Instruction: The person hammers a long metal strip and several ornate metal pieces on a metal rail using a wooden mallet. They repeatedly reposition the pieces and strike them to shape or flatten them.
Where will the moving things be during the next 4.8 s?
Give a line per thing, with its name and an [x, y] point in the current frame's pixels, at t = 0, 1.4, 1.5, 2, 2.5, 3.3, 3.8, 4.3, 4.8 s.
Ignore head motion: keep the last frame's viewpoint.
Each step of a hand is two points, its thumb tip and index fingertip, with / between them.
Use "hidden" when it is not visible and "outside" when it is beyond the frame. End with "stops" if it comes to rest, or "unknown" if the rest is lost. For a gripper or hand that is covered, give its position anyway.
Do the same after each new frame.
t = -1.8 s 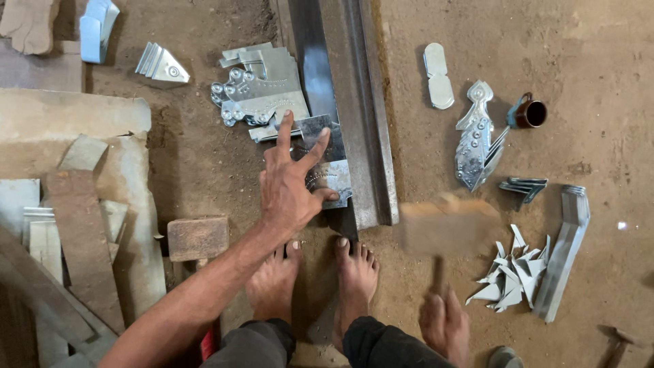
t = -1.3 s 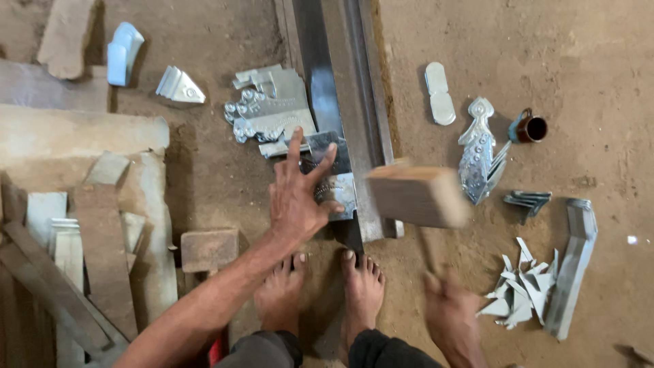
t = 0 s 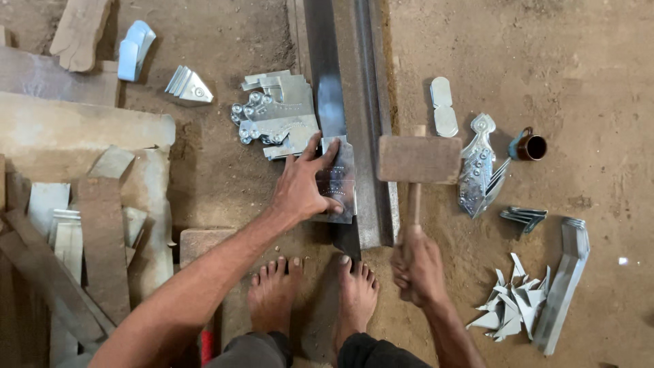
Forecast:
wooden mallet: [419, 164] [604, 136] [649, 325] [558, 163] [523, 143] [512, 152] [438, 169] [436, 190] [472, 226]
left hand: [339, 217]/[338, 139] [339, 217]/[336, 137] [340, 215]/[336, 136] [341, 215]/[336, 135] [340, 215]/[335, 135] [338, 216]/[333, 136] [341, 216]/[329, 135] stops
right hand: [413, 231]/[401, 246] [456, 217]/[441, 233] [460, 229]/[445, 247] [445, 221]/[421, 236] [442, 206]/[420, 225] [439, 222]/[415, 241] [416, 232]/[404, 251] [433, 251]/[417, 263] [444, 258]/[423, 269]

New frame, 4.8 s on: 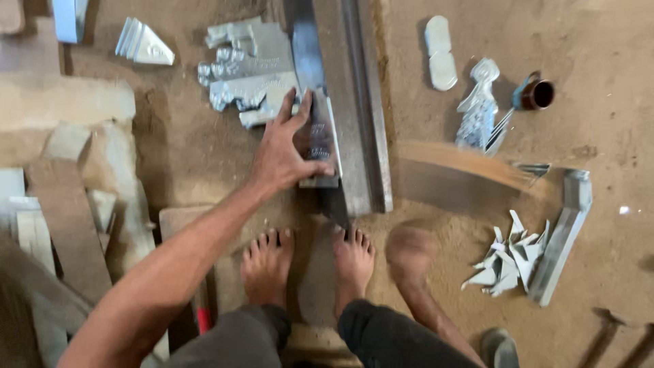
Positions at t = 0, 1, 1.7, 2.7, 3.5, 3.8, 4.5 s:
wooden mallet: [470, 184] [452, 168] [424, 151] [477, 76] [620, 282] [618, 224] [478, 131]
left hand: [334, 177]/[307, 88] [332, 183]/[299, 92] stops
right hand: [441, 219]/[419, 231] [417, 224]/[402, 237] [430, 236]/[418, 244] [449, 196]/[432, 202] [467, 213]/[448, 227] [482, 190]/[448, 194] [447, 214]/[425, 224]

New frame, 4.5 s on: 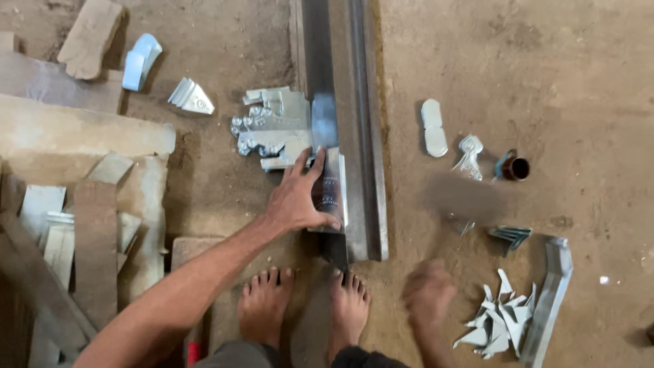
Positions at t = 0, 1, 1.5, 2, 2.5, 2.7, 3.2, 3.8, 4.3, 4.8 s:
wooden mallet: [462, 197] [438, 152] [448, 203] [564, 299] [540, 214] [446, 190] [422, 293] stops
ornate embossed metal plate with tabs: [325, 190] [325, 190] [326, 191] [326, 191] [326, 190] [326, 191] [392, 192] [420, 175] stops
left hand: [338, 233]/[320, 149] [342, 232]/[334, 153] [341, 233]/[334, 153] [342, 234]/[334, 153] [341, 231]/[332, 150] [334, 239]/[331, 159] [371, 194]/[368, 196] [382, 153]/[377, 141] [251, 130]/[226, 119] [257, 134]/[235, 116]
right hand: [436, 268]/[416, 277] [420, 229]/[413, 238] [435, 260]/[420, 264] [461, 286]/[441, 288] [419, 248]/[408, 258] [422, 266]/[418, 279] [433, 331]/[442, 325] [446, 306]/[453, 302] [419, 304]/[426, 301] [419, 302]/[425, 303]

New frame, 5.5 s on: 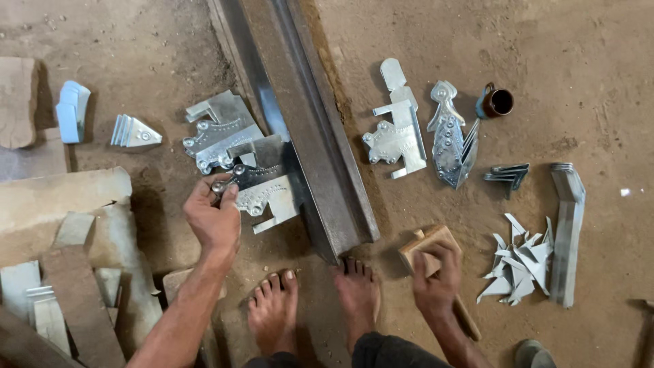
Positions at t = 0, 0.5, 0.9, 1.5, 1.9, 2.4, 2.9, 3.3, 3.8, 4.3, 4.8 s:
wooden mallet: [431, 255] [431, 255] [431, 255] [444, 237] [370, 201] [393, 181] [599, 267] [474, 202] [353, 152] [331, 154] [595, 227]
ornate embossed metal plate with tabs: [262, 184] [285, 199] [280, 196] [283, 197] [285, 194] [283, 195] [287, 194] [289, 194] [293, 189] stops
left hand: [235, 188]/[230, 178] [264, 204]/[255, 192] [314, 225]/[291, 163] [316, 226]/[295, 163] [316, 225]/[295, 165] [315, 227]/[295, 165] [314, 228]/[296, 166] [316, 224]/[274, 152] [314, 225]/[282, 146] stops
right hand: [416, 253]/[425, 249] [320, 202]/[323, 196] [325, 209]/[328, 197] [452, 306]/[451, 305] [394, 273]/[384, 278] [412, 263]/[415, 264] [452, 279]/[431, 275] [394, 229]/[382, 224] [376, 219]/[370, 241] [388, 222]/[394, 229] [433, 236]/[419, 244]

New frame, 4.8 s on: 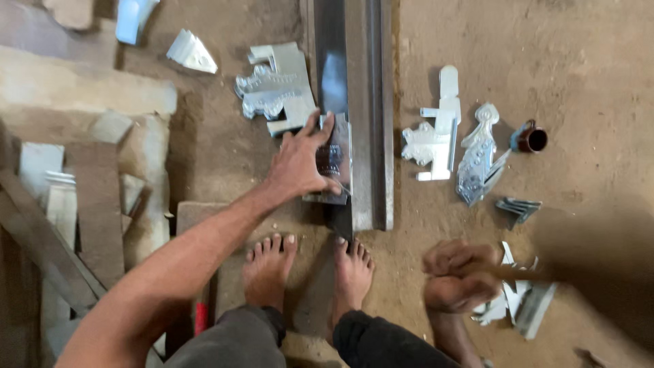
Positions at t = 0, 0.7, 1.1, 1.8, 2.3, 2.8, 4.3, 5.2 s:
wooden mallet: [598, 271] [415, 124] [559, 191] [439, 127] [471, 159] [543, 225] [431, 130] [389, 186]
right hand: [446, 241]/[428, 246] [422, 198]/[411, 222] [430, 224]/[417, 231] [418, 198]/[399, 215] [453, 240]/[426, 246] [449, 249]/[422, 251] [413, 200]/[399, 219] [391, 247]/[378, 251]

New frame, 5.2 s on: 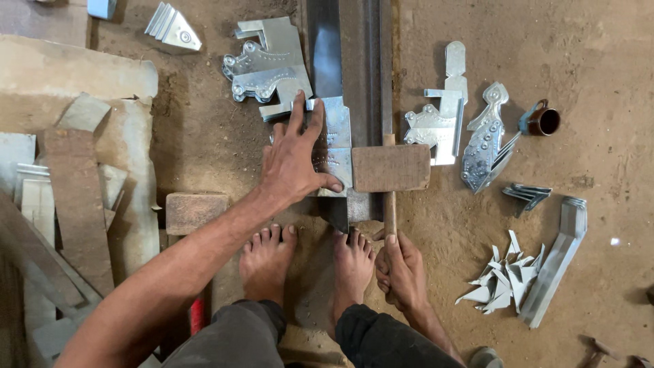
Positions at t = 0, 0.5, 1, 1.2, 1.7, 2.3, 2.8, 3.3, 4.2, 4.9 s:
wooden mallet: [390, 171] [405, 165] [428, 173] [414, 148] [398, 120] [430, 143] [439, 124] [610, 316] [495, 217] [428, 126]
left hand: [339, 197]/[319, 102] [341, 197]/[321, 103] [338, 196]/[322, 102] [337, 193]/[322, 100] [339, 193]/[320, 103] [340, 194]/[323, 100] [339, 192]/[322, 96] [339, 190]/[323, 93] [330, 191]/[326, 102] [326, 190]/[319, 100]
right hand: [393, 235]/[379, 239] [399, 233]/[388, 233] [416, 234]/[418, 242] [412, 220]/[403, 233] [398, 198]/[389, 216] [425, 213]/[419, 216] [436, 220]/[426, 225] [462, 245]/[447, 258] [438, 221]/[418, 217] [408, 221]/[396, 223]

